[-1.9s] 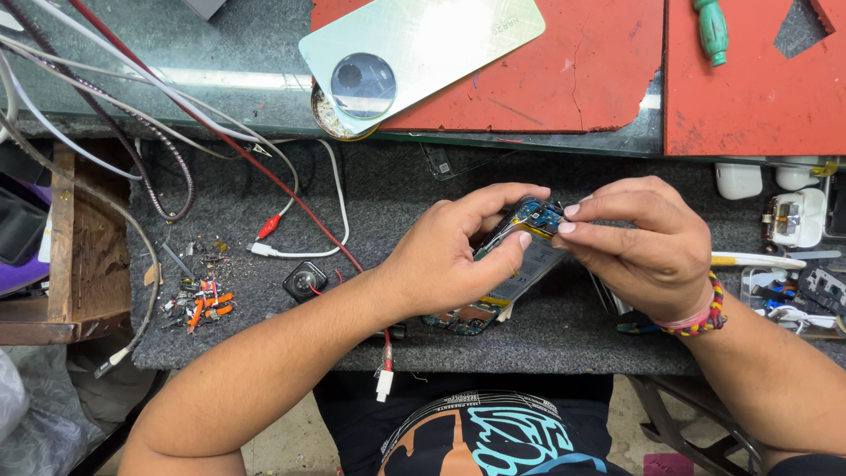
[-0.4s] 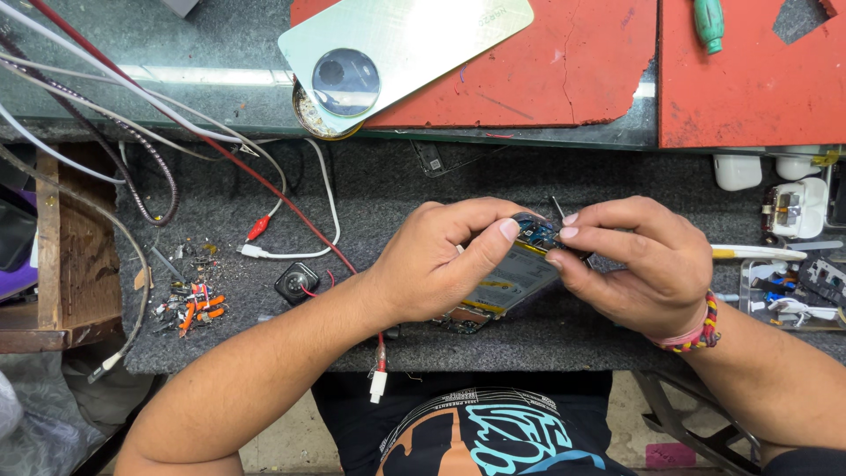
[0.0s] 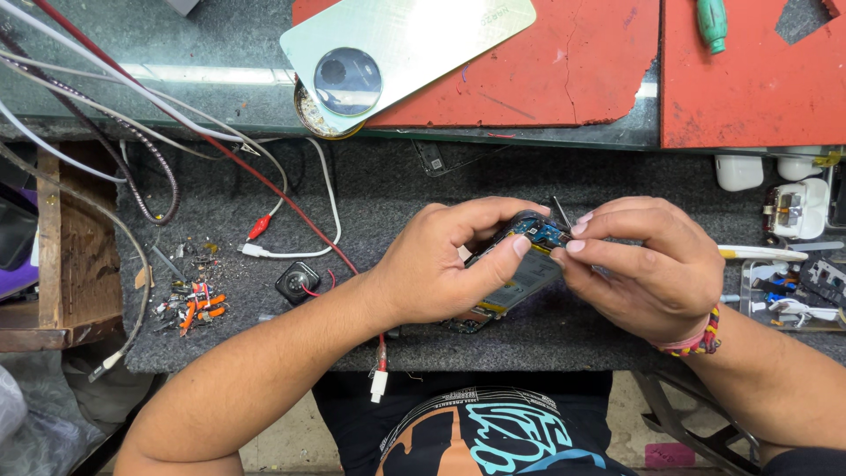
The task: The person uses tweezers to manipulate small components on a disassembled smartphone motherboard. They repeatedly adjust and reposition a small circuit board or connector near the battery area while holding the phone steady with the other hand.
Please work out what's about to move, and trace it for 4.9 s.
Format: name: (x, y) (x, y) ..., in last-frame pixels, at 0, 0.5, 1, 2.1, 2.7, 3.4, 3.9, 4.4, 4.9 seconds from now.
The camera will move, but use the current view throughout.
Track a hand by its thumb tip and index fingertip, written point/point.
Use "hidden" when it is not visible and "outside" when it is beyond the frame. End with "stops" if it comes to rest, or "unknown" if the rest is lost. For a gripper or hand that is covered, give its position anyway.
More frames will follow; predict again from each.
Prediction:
small blue circuit board: (542, 231) (565, 218) (548, 221) (546, 226) (546, 226) (537, 221) (548, 234) (545, 236) (542, 241)
left hand: (519, 246)/(541, 215) (517, 253)/(539, 207) (519, 251)/(543, 204) (511, 249)/(538, 201) (511, 250)/(539, 200) (509, 238)/(538, 198) (515, 245)/(540, 215) (517, 246)/(545, 213) (519, 255)/(546, 227)
right hand: (555, 246)/(577, 242) (582, 229)/(607, 225) (568, 239)/(584, 227) (580, 236)/(582, 223) (579, 235)/(578, 229) (567, 237)/(566, 220) (580, 246)/(572, 216) (571, 247)/(567, 220) (567, 256)/(566, 229)

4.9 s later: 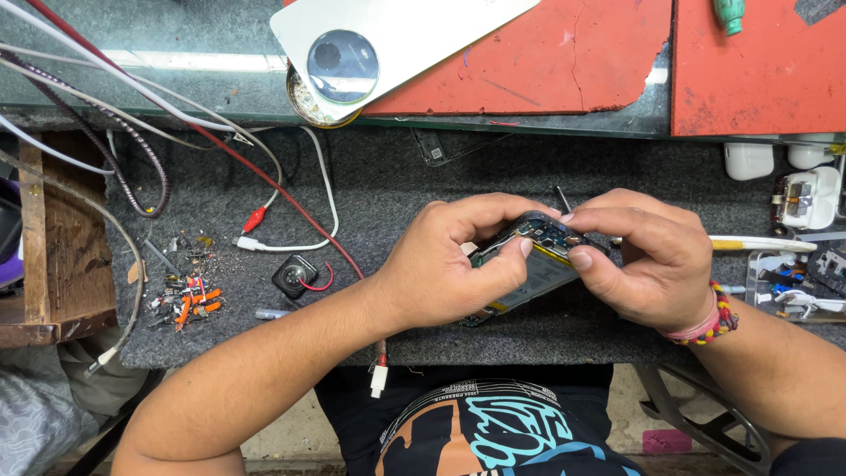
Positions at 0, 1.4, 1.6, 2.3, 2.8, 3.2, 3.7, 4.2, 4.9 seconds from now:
disassembled smartphone: (534, 271) (533, 267) (535, 268) (538, 270) (539, 266) (544, 248) (548, 244) (542, 244) (539, 246)
left hand: (526, 250)/(555, 220) (522, 242)/(534, 224) (525, 241)/(542, 217) (533, 254)/(551, 218) (525, 252)/(560, 211) (540, 267)/(568, 210) (542, 266)/(563, 203) (536, 262)/(563, 198) (535, 265)/(561, 199)
right hand: (575, 250)/(574, 222) (561, 264)/(574, 251) (563, 243)/(581, 224) (556, 296)/(566, 282) (585, 246)/(600, 223) (590, 235)/(601, 218) (577, 228)/(599, 220) (565, 238)/(580, 225) (564, 243)/(577, 231)

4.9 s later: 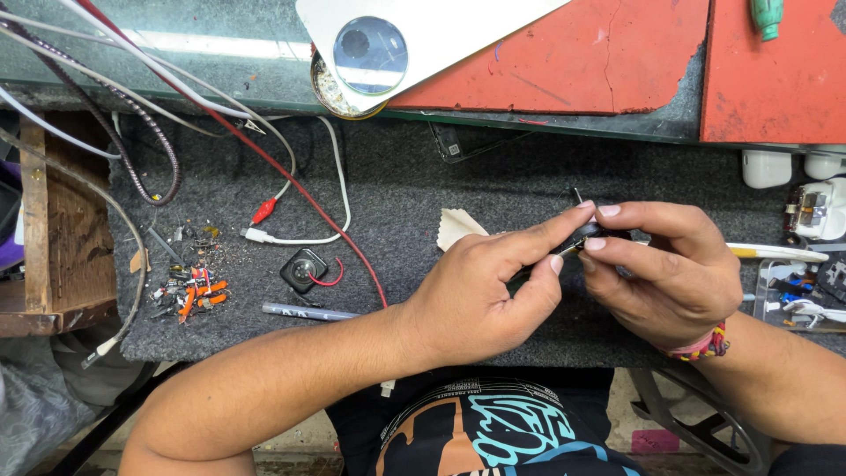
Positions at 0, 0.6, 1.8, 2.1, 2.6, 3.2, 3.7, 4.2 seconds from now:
disassembled smartphone: (558, 251) (554, 256) (478, 252) stops
metal tweezers: (578, 196) (578, 196) (605, 245) (634, 208) (635, 222) (609, 221) stops
left hand: (554, 272)/(585, 204) (565, 275)/(589, 218) (487, 204)/(494, 193) stops
right hand: (582, 248)/(598, 236) (583, 265)/(596, 253) (590, 249)/(597, 200) (605, 213)/(619, 208) (571, 221)/(596, 215) (556, 219)/(567, 207) stops

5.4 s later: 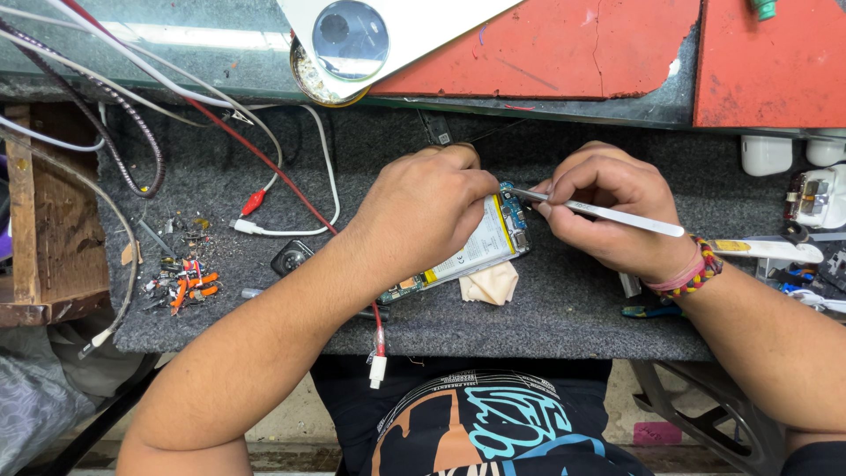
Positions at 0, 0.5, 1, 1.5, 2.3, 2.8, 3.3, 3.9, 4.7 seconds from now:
metal tweezers: (598, 210) (605, 190) (604, 191) (605, 194) (604, 195) (603, 194) (602, 193) (604, 192) (589, 207)
right hand: (550, 210)/(558, 201) (559, 193)/(582, 181) (554, 195)/(575, 188) (555, 197)/(576, 191) (553, 197)/(575, 190) (553, 196)/(575, 189) (552, 196)/(575, 189) (553, 192)/(575, 186) (541, 209)/(566, 203)

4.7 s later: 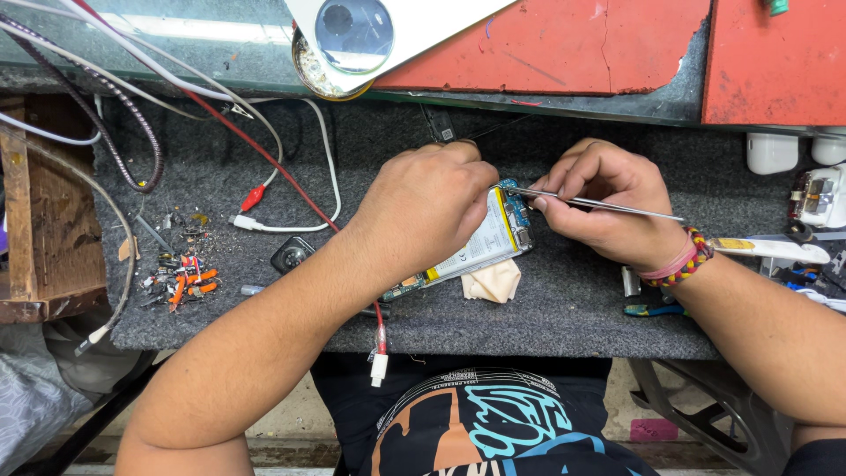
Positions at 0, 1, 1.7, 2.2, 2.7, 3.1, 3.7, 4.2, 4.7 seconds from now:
left hand: (478, 199)/(483, 187) (492, 188)/(486, 182) stops

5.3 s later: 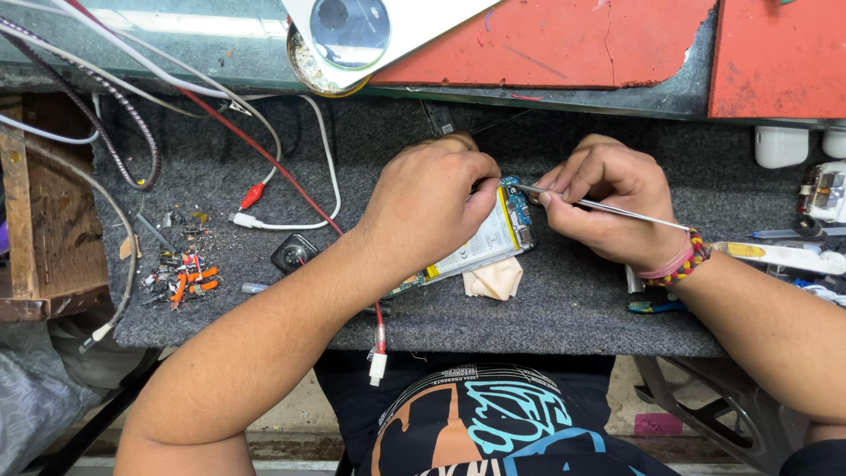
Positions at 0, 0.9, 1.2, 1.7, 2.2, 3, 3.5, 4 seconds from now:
disassembled smartphone: (473, 242) (485, 234) (488, 230) (498, 224) (500, 239) (503, 235) (505, 235) (507, 243)
metal tweezers: (601, 208) (609, 199) (627, 210) (620, 208) (616, 227) (630, 222) (633, 239) (629, 257)
small blue circuit board: (518, 206) (520, 211) (515, 209) (542, 209) (551, 242) (560, 232) hidden hidden
left hand: (494, 187)/(489, 180) (495, 263)/(482, 186) (482, 274)/(467, 193) (505, 244)/(503, 160) (515, 234)/(522, 197) (525, 224)/(516, 212) (527, 230)/(510, 221) (533, 246)/(506, 237)
right hand: (546, 198)/(577, 204) (551, 197)/(575, 197) (568, 200)/(593, 201) (574, 189)/(559, 168) (553, 218)/(544, 203) (566, 211)/(558, 194) (565, 231)/(571, 195) (561, 244)/(566, 218)

